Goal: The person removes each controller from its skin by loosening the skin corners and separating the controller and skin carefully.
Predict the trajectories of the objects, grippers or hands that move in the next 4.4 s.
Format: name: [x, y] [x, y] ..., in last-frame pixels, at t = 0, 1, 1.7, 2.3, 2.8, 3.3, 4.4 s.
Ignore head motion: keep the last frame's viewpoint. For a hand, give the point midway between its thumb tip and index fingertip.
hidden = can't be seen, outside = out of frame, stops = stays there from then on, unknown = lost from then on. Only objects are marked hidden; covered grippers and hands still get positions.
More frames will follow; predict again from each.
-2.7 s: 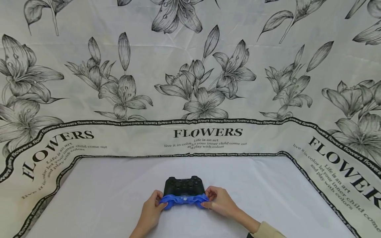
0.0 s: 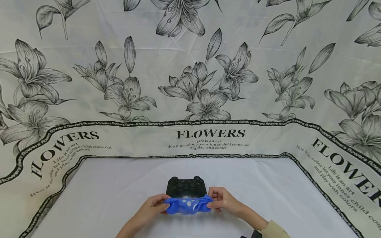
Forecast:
blue silicone controller skin: [189, 205] [191, 210] [191, 216] [192, 216] [194, 211] [193, 209] [192, 216]
left hand: [178, 201] [180, 206] [182, 209] [187, 205] [187, 207] [185, 207] [183, 216]

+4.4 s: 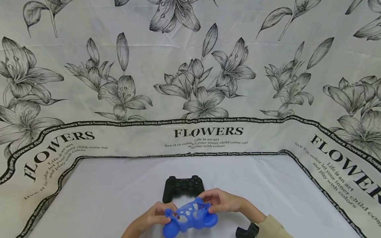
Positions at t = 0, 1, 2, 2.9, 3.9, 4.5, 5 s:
blue silicone controller skin: [190, 216] [187, 202] [186, 193] stops
left hand: [180, 217] [183, 195] [175, 187] [174, 188] [169, 182] [169, 183] [171, 191]
right hand: [206, 204] [205, 193] [211, 189] [212, 191] [212, 186] stops

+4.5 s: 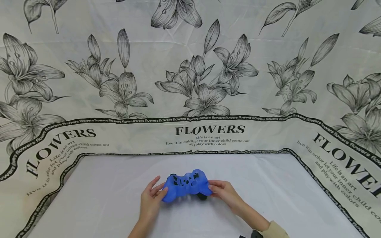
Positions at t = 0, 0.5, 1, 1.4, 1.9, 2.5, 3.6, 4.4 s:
blue silicone controller skin: [186, 185] [187, 188] [190, 192] [193, 194] [196, 189] [213, 193] [235, 181] [232, 185]
left hand: [170, 181] [173, 189] [177, 191] [181, 189] [184, 184] [200, 190] [223, 174] [222, 181]
right hand: [213, 183] [212, 183] [214, 186] [215, 187] [217, 183] [235, 185] [256, 175] [252, 179]

